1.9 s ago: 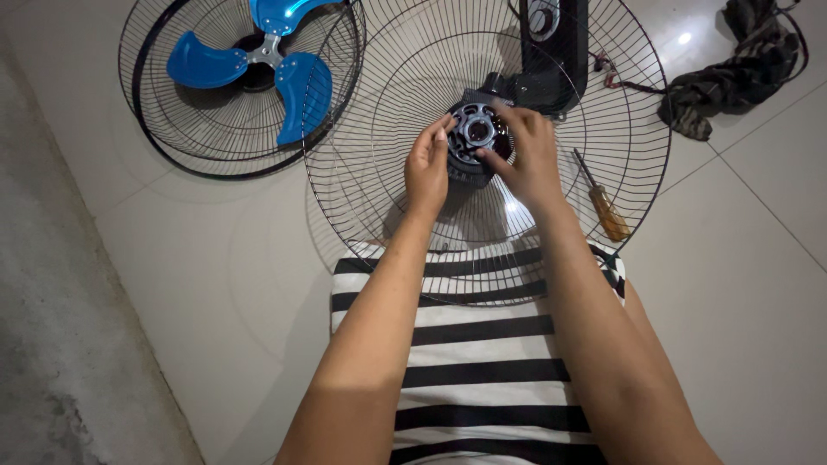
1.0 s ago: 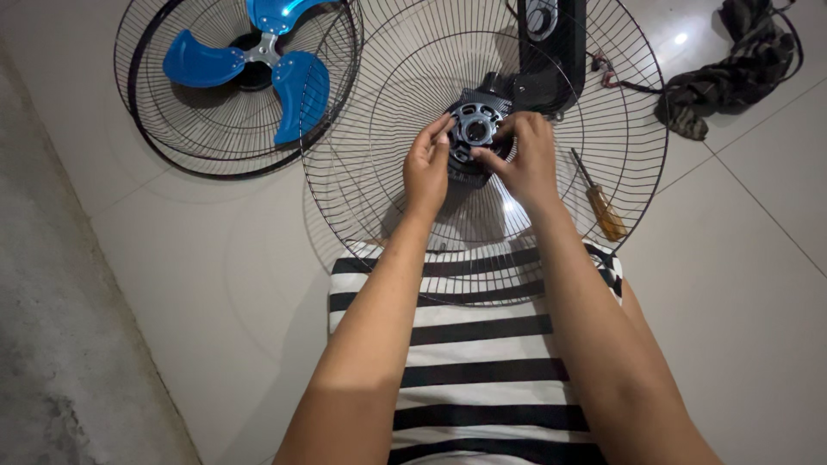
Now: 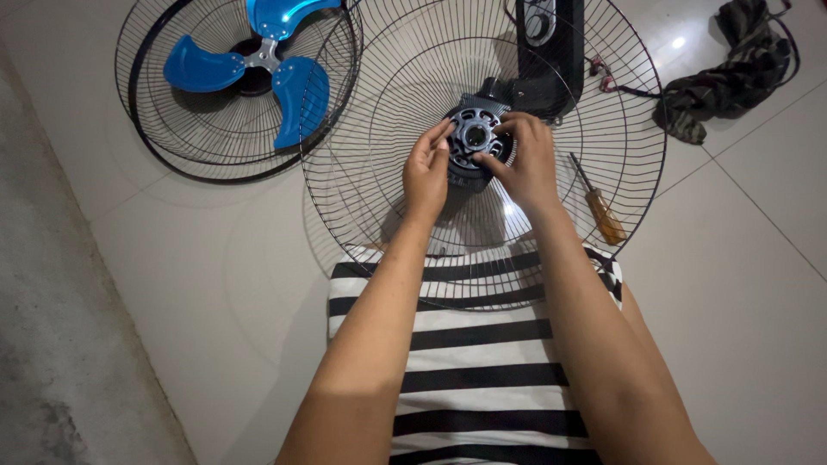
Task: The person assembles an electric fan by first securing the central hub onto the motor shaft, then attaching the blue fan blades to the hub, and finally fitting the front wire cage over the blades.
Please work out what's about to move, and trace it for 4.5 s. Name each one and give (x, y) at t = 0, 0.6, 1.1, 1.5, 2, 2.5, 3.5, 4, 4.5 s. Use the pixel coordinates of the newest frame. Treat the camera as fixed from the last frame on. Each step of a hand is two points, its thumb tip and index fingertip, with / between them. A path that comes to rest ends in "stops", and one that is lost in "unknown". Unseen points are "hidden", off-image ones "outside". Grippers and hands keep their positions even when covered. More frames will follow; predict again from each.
right hand: (476, 161)/(501, 131) (472, 159)/(498, 122) (476, 161)/(497, 125) (476, 160)/(501, 136) (477, 158)/(502, 142) (474, 158)/(505, 130) (483, 154)/(499, 127) (479, 159)/(494, 108) (475, 158)/(499, 126)

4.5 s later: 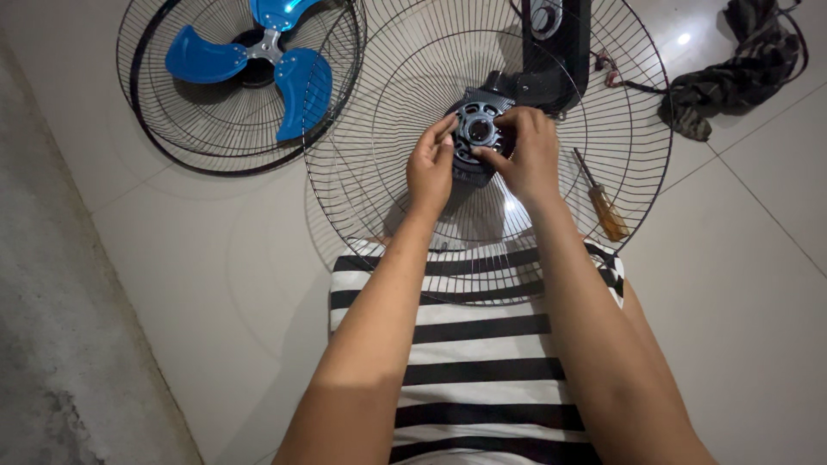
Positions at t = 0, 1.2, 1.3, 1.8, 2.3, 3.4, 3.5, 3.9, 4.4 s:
right hand: (477, 154)/(502, 122) (479, 153)/(494, 111) (478, 154)/(490, 108) (470, 154)/(502, 120) (480, 151)/(505, 128) (481, 154)/(496, 120) (482, 151)/(497, 121) (474, 151)/(504, 129) (471, 152)/(494, 119)

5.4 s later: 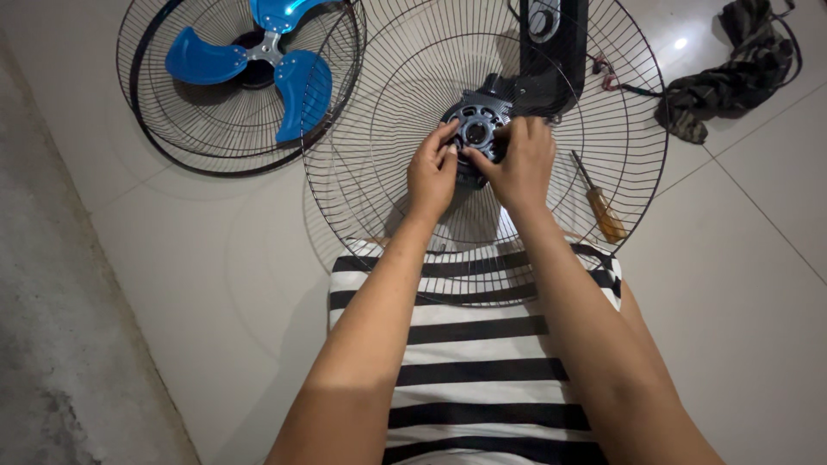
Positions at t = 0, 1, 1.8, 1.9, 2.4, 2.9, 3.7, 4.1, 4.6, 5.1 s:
black fan motor body with control base: (539, 87) (539, 87) (539, 87) (539, 87) (539, 87) (539, 87) (539, 86) (535, 82) (518, 62) (529, 65)
left hand: (455, 148)/(455, 123) (454, 150)/(454, 125) (471, 184)/(437, 116) (471, 185)/(441, 117) (472, 183)/(441, 117) (353, 153)/(295, 107) (337, 188)/(350, 182) (340, 195)/(354, 188) stops
right hand: (468, 153)/(503, 135) (483, 159)/(488, 119) (474, 158)/(488, 121) (473, 156)/(491, 124) (467, 155)/(494, 124) (468, 162)/(490, 116) (467, 151)/(508, 124) (467, 148)/(511, 134) (486, 158)/(479, 102) (477, 154)/(484, 112)

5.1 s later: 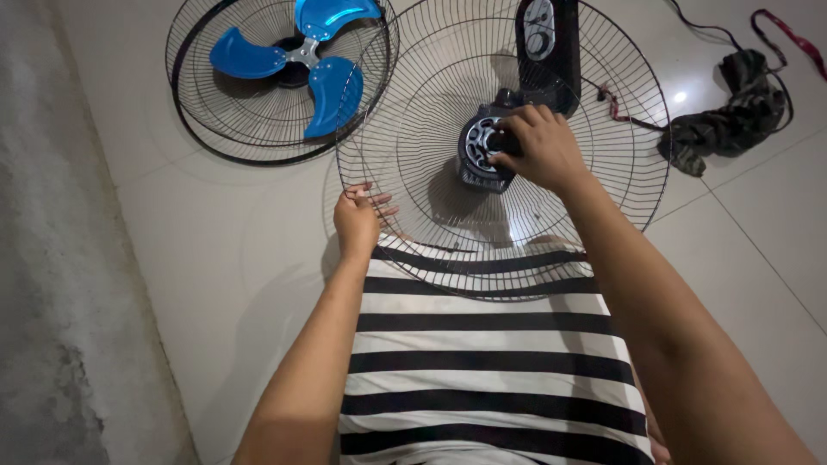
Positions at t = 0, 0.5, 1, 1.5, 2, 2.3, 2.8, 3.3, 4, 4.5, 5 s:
blue three-blade fan propeller: (304, 53) (304, 53) (304, 53) (304, 53) (304, 53) (304, 53) (304, 53) (304, 53) (270, 43) outside (496, 79)
black wire rear fan guard: (501, 139) (498, 142) (500, 141) (515, 156) (505, 157) stops
black fan motor body with control base: (545, 88) (542, 94) (540, 90) (548, 107) (544, 85) stops
left hand: (359, 189)/(370, 185) (359, 188)/(369, 184) (359, 189)/(370, 181) (380, 196)/(377, 189) (309, 187)/(302, 185) (296, 175)/(289, 169) (304, 141)/(295, 137) (331, 123)/(302, 131) (310, 108)/(313, 102) (279, 115)/(281, 103) (424, 206)/(435, 193)
right hand: (492, 162)/(502, 125) (486, 161)/(513, 133) (486, 156)/(514, 117) (496, 179)/(528, 144) (486, 199)/(511, 162) (486, 200)/(511, 163) (487, 206)/(512, 165) (484, 208)/(509, 171) (487, 214)/(512, 179) (489, 219)/(514, 184) (553, 206)/(552, 180)

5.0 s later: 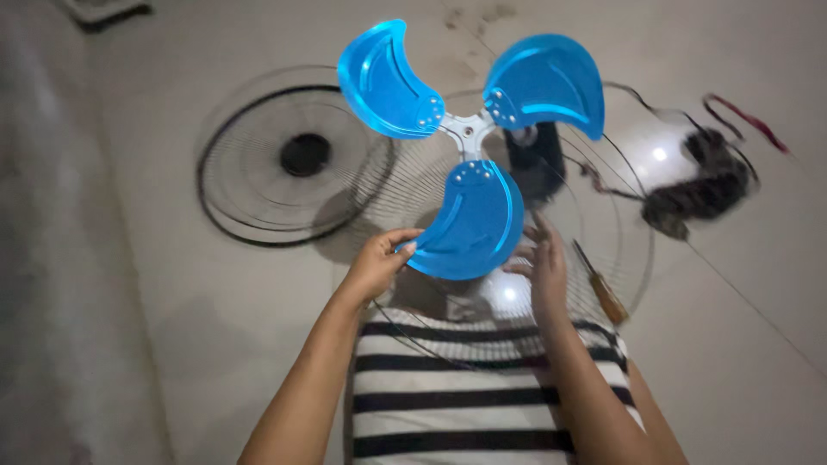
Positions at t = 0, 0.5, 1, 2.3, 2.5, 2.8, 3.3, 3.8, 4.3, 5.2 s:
blue three-blade fan propeller: (469, 130) (518, 188) (514, 192) (510, 191) (509, 188) (504, 191) (511, 178) (500, 183) stops
left hand: (418, 248)/(428, 236) (439, 273)/(447, 265) (439, 281)/(448, 274) (469, 219)/(467, 213) (484, 198)/(485, 200) (489, 195)/(492, 198) (486, 183)/(487, 192) (480, 181)/(486, 194) (483, 184)/(490, 197) (490, 191)/(489, 205)
right hand: (538, 242)/(536, 218) (519, 240)/(519, 216) (517, 241)/(518, 215) (528, 243)/(525, 216) (528, 244)/(523, 215) (523, 243)/(518, 217) (527, 235)/(524, 209) (521, 237)/(517, 210) (522, 234)/(517, 212) (545, 216)/(543, 205)

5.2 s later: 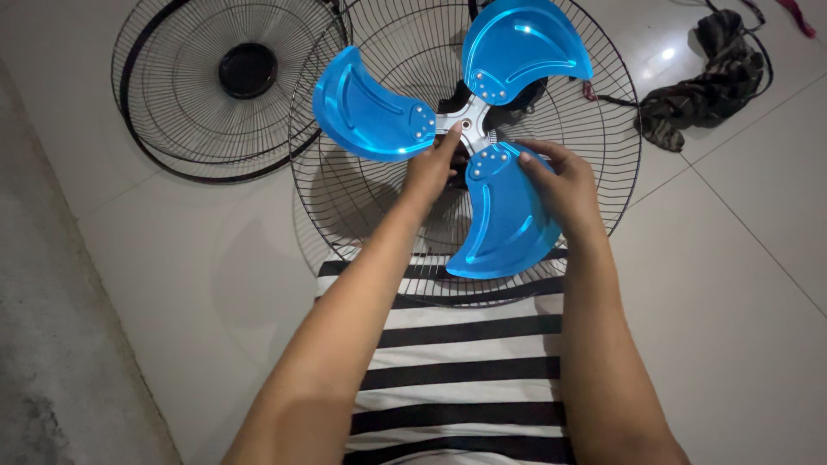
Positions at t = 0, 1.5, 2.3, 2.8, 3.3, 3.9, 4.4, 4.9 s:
blue three-blade fan propeller: (465, 124) (470, 126) (481, 112) (484, 130) (473, 129) (475, 137) (477, 126) (484, 131)
left hand: (459, 127)/(460, 142) (450, 170)/(451, 153) (494, 155)/(473, 108) (484, 156)/(474, 97) (444, 152)/(440, 147) (449, 150)/(452, 141) (447, 140)/(455, 129) (450, 125)/(460, 131)
right hand: (522, 158)/(521, 143) (509, 183)/(510, 159) (527, 187)/(532, 161) (516, 212)/(533, 159) (519, 209)/(533, 163) (509, 151)/(503, 150) (503, 139)/(499, 131) (507, 146)/(509, 136)

